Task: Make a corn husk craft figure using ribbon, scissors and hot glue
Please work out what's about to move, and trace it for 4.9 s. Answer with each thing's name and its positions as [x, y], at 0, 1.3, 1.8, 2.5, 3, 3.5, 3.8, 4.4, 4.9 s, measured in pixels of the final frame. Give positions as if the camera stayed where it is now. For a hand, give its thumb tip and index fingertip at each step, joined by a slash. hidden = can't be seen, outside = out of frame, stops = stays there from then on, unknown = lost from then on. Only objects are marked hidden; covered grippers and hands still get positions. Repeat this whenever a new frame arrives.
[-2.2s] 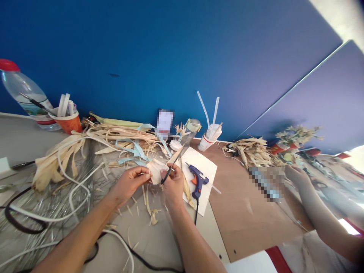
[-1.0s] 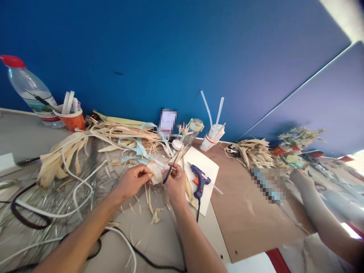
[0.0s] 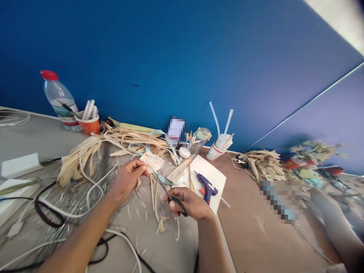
black-handled scissors: [169, 196] [166, 193] stops
wide pale corn husk piece: [152, 162] [158, 166] [159, 166] [160, 167] [160, 167] [159, 169] [158, 168] [157, 168] [160, 172]
left hand: [147, 165]/[146, 169] [151, 168]/[151, 171] [152, 169]/[152, 171] [152, 170]/[152, 172] [152, 171]/[151, 174] [151, 172]/[151, 175] [151, 172]/[150, 176] [151, 170]/[149, 173] [153, 176]/[151, 179]
right hand: [168, 203]/[164, 203] [160, 198]/[157, 196] [158, 197]/[156, 195] [159, 197]/[156, 195] [158, 199]/[157, 196] [159, 202]/[160, 198] [159, 200]/[163, 200] [158, 201]/[160, 199] [157, 201]/[159, 197]

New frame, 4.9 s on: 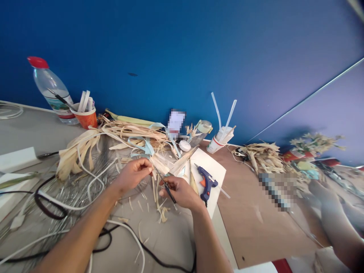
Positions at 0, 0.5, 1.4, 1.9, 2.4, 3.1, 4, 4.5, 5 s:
black-handled scissors: [166, 184] [166, 185] [176, 170] [173, 172] [177, 170] [183, 166] [183, 166] [174, 177] [171, 179]
wide pale corn husk piece: [160, 165] [162, 166] [155, 173] hidden hidden hidden [154, 175] stops
narrow pale corn husk strip: hidden hidden [161, 165] [164, 170] [167, 173] [169, 169] [167, 168] [158, 160] [154, 161]
left hand: [154, 169]/[152, 172] [154, 171]/[153, 173] [154, 164]/[153, 165] [159, 169]/[158, 169] [161, 173]/[160, 177] [162, 170]/[161, 172] [158, 168]/[158, 169] [150, 160]/[149, 161] [148, 159]/[146, 161]
right hand: [158, 193]/[160, 190] [160, 192]/[162, 191] [169, 174]/[172, 164] [167, 176]/[171, 166] [172, 177]/[173, 167] [175, 169]/[181, 161] [177, 170]/[182, 162] [171, 181]/[169, 177] [170, 187]/[167, 187]

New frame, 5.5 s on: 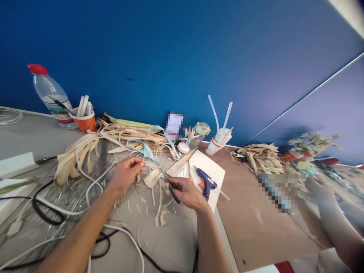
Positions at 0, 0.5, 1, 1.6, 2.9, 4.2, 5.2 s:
black-handled scissors: [169, 184] [170, 182] [169, 183] [171, 183] [175, 175] [169, 185] [171, 183]
right hand: [169, 192]/[164, 190] [169, 191]/[164, 189] [169, 192]/[163, 188] [171, 191]/[165, 185] [169, 177]/[168, 170] [169, 194]/[164, 189] [170, 191]/[165, 188]

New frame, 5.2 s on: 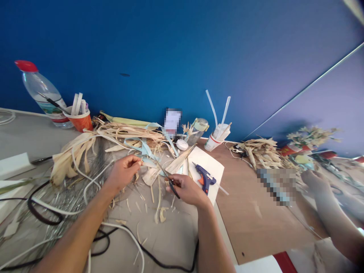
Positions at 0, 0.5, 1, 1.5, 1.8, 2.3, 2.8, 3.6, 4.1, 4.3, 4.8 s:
black-handled scissors: [169, 180] [170, 178] [166, 177] [162, 177] [163, 185] stops
narrow pale corn husk strip: [149, 163] [149, 163] [152, 163] [154, 164] [156, 167] [157, 168] [162, 170] stops
left hand: [142, 162]/[143, 164] [143, 161]/[141, 162] [147, 163]/[145, 164] [149, 164]/[148, 165] [150, 166]/[149, 167] [150, 165]/[148, 167] [156, 171]/[155, 173] [156, 172]/[156, 166] [157, 173]/[155, 174] [158, 174]/[154, 175] [159, 174]/[155, 170]
right hand: [168, 188]/[164, 185] [168, 183]/[164, 180] [167, 184]/[166, 174] [164, 182]/[166, 178] [163, 175]/[161, 169] [161, 167]/[160, 169] [159, 172]/[160, 172] [159, 172]/[161, 173] [160, 171]/[162, 172] stops

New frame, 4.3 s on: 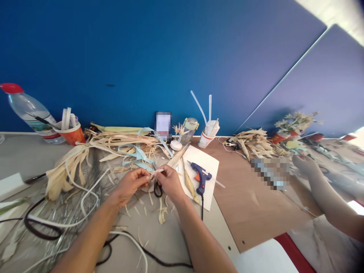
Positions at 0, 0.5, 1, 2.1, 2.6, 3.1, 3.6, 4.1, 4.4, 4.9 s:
narrow pale corn husk strip: [156, 172] [155, 171] [155, 170] [156, 169] [157, 168] [162, 166] [165, 164] [167, 163] stops
left hand: [152, 176]/[149, 178] [154, 177]/[149, 173] [153, 176]/[150, 171] [155, 177]/[152, 172] [154, 177]/[151, 172] [134, 163]/[134, 163] [125, 164]/[126, 161] [136, 174]/[140, 175] [136, 179]/[137, 182] [134, 170]/[134, 172]
right hand: [155, 173]/[156, 173] [155, 173]/[156, 173] [152, 174]/[153, 172] [152, 175]/[154, 172] [152, 175]/[154, 175] [159, 169]/[161, 175] [164, 167]/[164, 172] stops

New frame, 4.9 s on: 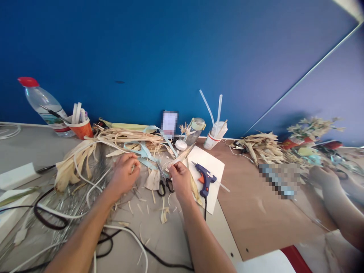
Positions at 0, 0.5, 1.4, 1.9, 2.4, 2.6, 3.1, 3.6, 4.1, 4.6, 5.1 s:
narrow pale corn husk strip: [172, 162] [169, 163] [165, 167] [165, 167] [164, 166] [164, 166] [165, 166] [164, 164] [161, 168] [162, 165] [157, 161]
left hand: [138, 167]/[139, 169] [154, 171]/[155, 169] [160, 174]/[160, 173] [161, 175]/[159, 175] [161, 174]/[158, 177] [160, 175]/[159, 175] [161, 174]/[160, 176] [160, 172]/[157, 173] [161, 173]/[158, 174] [160, 172]/[157, 172] [155, 169]/[152, 170]
right hand: [170, 165]/[170, 170] [167, 166]/[167, 171] [162, 169]/[166, 175] [162, 169]/[165, 175] [161, 170]/[164, 175] [161, 169]/[165, 175] [162, 169]/[165, 175] [172, 164]/[171, 163] [166, 169]/[164, 166] [164, 168]/[164, 168] [169, 166]/[168, 165]

